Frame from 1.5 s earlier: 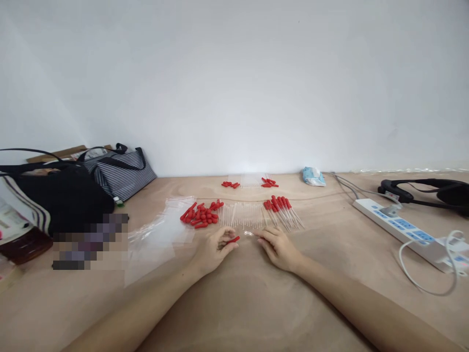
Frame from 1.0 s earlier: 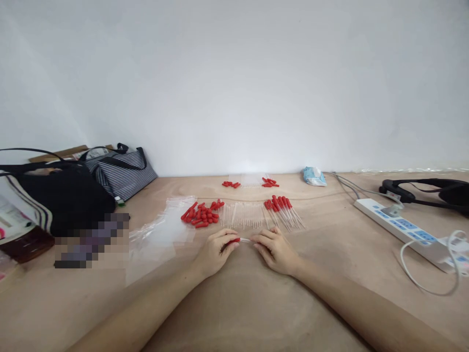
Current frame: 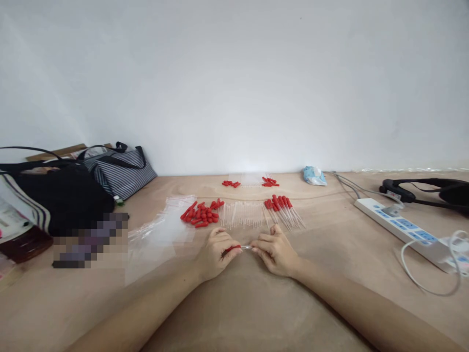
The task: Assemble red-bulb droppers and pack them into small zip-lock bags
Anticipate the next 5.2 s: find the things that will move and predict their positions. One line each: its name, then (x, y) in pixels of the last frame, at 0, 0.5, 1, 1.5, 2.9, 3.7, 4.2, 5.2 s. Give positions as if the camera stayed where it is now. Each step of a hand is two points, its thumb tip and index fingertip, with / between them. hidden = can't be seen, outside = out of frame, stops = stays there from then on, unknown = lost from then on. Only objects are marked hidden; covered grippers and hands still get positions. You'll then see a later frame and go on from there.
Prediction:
red rubber bulb: (235, 248) (234, 252) (261, 205) (267, 203) stops
clear glass dropper tube: (251, 247) (250, 251) (268, 218) hidden (274, 216) stops
red rubber bulb: hidden hidden hidden hidden (231, 249) (237, 239) (235, 241) (235, 236)
left hand: (240, 248)/(240, 252) (242, 252)/(241, 258) (228, 236)/(227, 218) (226, 236)/(226, 229) (234, 250)/(238, 244) (238, 241)/(240, 243) (237, 241)/(239, 246) (238, 237)/(240, 238)
right hand: (256, 249)/(249, 251) (251, 250)/(250, 257) (270, 218)/(266, 215) (274, 208)/(274, 211) (263, 239)/(256, 238) (259, 243)/(253, 242) (256, 245)/(249, 246) (256, 239)/(252, 241)

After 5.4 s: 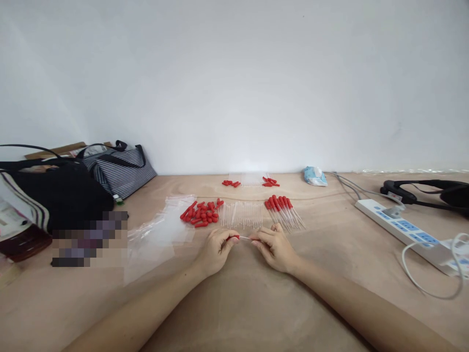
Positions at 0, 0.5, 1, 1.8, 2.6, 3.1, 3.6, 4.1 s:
red rubber bulb: (234, 238) (239, 247) (239, 248) (264, 204) stops
clear glass dropper tube: (249, 239) (251, 245) (251, 246) hidden hidden (271, 217) stops
red rubber bulb: hidden hidden hidden hidden hidden (232, 246) (236, 237) (237, 238)
clear glass dropper tube: hidden hidden hidden hidden hidden (263, 221) (251, 237) (250, 239)
left hand: (237, 238)/(239, 241) (241, 247)/(242, 253) (242, 248)/(242, 252) (228, 237)/(230, 224) (211, 212)/(211, 215) (228, 247)/(235, 243) (237, 239)/(240, 241) (239, 239)/(241, 241)
right hand: (255, 242)/(248, 242) (259, 240)/(251, 244) (255, 246)/(256, 254) (270, 212)/(267, 210) (262, 210)/(263, 214) (266, 224)/(263, 226) (256, 243)/(248, 241) (254, 246)/(246, 240)

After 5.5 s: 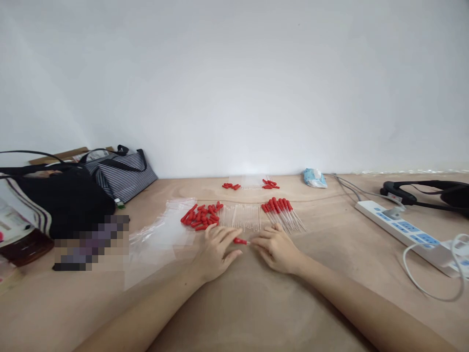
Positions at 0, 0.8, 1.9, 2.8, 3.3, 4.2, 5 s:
red rubber bulb: (240, 242) (263, 206) (263, 207) (263, 207) (263, 207) (263, 207) hidden
clear glass dropper tube: (252, 243) hidden (269, 220) (269, 220) (269, 220) hidden hidden
red rubber bulb: hidden hidden (232, 248) (235, 241) (234, 247) (257, 210) (260, 207)
clear glass dropper tube: hidden hidden (259, 234) (252, 240) (249, 249) (265, 220) hidden
left hand: (238, 248)/(241, 234) (225, 236)/(225, 233) (231, 252)/(240, 245) (238, 241)/(240, 244) (241, 248)/(239, 252) (223, 234)/(222, 223) (218, 221)/(219, 221)
right hand: (257, 245)/(250, 243) (261, 213)/(264, 217) (268, 241)/(257, 236) (258, 243)/(250, 242) (257, 251)/(249, 253) (266, 220)/(263, 218) (260, 214)/(261, 218)

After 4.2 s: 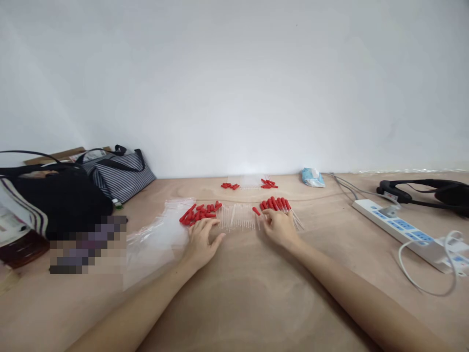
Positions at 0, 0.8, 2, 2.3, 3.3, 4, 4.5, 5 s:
red rubber bulb: hidden hidden (235, 239) (236, 247) (249, 216) (258, 208) stops
clear glass dropper tube: hidden hidden (249, 240) (250, 248) (260, 225) (263, 221) stops
left hand: (222, 234)/(221, 223) (216, 221)/(218, 221) (236, 241)/(242, 241) (238, 247)/(241, 251) (228, 237)/(228, 226) (219, 231)/(219, 227) (213, 212)/(211, 210) (221, 202)/(221, 203)
right hand: (265, 220)/(262, 218) (259, 214)/(260, 218) (255, 245)/(245, 240) (255, 249)/(248, 253) (261, 227)/(258, 229) (268, 212)/(272, 209) (254, 214)/(257, 217) (255, 213)/(257, 216)

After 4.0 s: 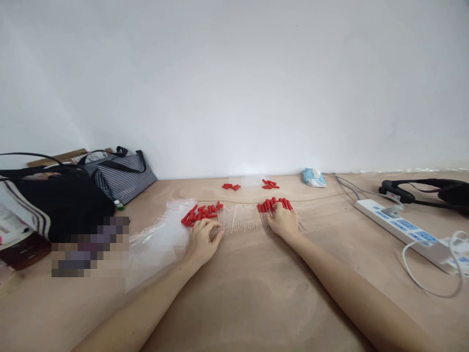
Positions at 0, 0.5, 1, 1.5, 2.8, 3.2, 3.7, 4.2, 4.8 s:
red rubber bulb: hidden hidden hidden (231, 244) (233, 248) (236, 256) (252, 215) (259, 206) (259, 206)
clear glass dropper tube: hidden hidden hidden (260, 235) (248, 248) (249, 254) (263, 225) hidden hidden
left hand: (220, 232)/(220, 228) (214, 213)/(213, 210) (222, 203)/(222, 204) (229, 249)/(233, 249) (236, 249)/(239, 252) (240, 257)/(242, 261) (229, 241)/(229, 223) (228, 243)/(229, 239) (215, 215)/(214, 216)
right hand: (269, 212)/(274, 209) (255, 214)/(259, 217) (257, 213)/(259, 216) (266, 239)/(258, 236) (256, 250)/(248, 251) (254, 255)/(249, 258) (262, 227)/(258, 226) (261, 213)/(260, 214) (254, 214)/(257, 217)

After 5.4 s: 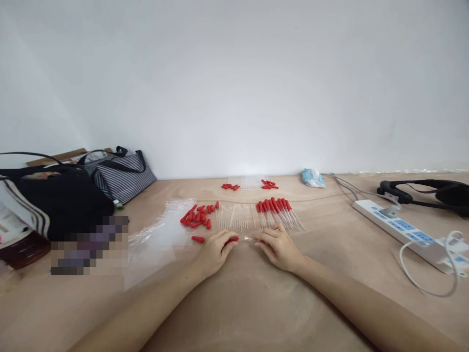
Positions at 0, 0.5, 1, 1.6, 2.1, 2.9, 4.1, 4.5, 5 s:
red rubber bulb: (233, 239) (233, 240) (234, 248) (234, 251) (252, 208) stops
clear glass dropper tube: (252, 240) (248, 242) (249, 246) (247, 249) (257, 218) stops
red rubber bulb: (198, 240) (198, 240) (198, 240) (198, 240) (180, 236) hidden (239, 239) (239, 245) (240, 250)
left hand: (235, 243)/(239, 240) (236, 242)/(239, 245) (238, 249)/(239, 255) (240, 251)/(242, 256) (189, 241)/(182, 242) (227, 243)/(230, 244) (239, 243)/(244, 243) (242, 247)/(243, 249) (245, 250)/(244, 255)
right hand: (258, 243)/(253, 241) (251, 246)/(247, 246) (253, 245)/(247, 246) (247, 250)/(245, 255) (258, 217)/(255, 215) (265, 221)/(264, 221) (256, 243)/(258, 246) (255, 245)/(257, 252) (251, 247)/(252, 258)

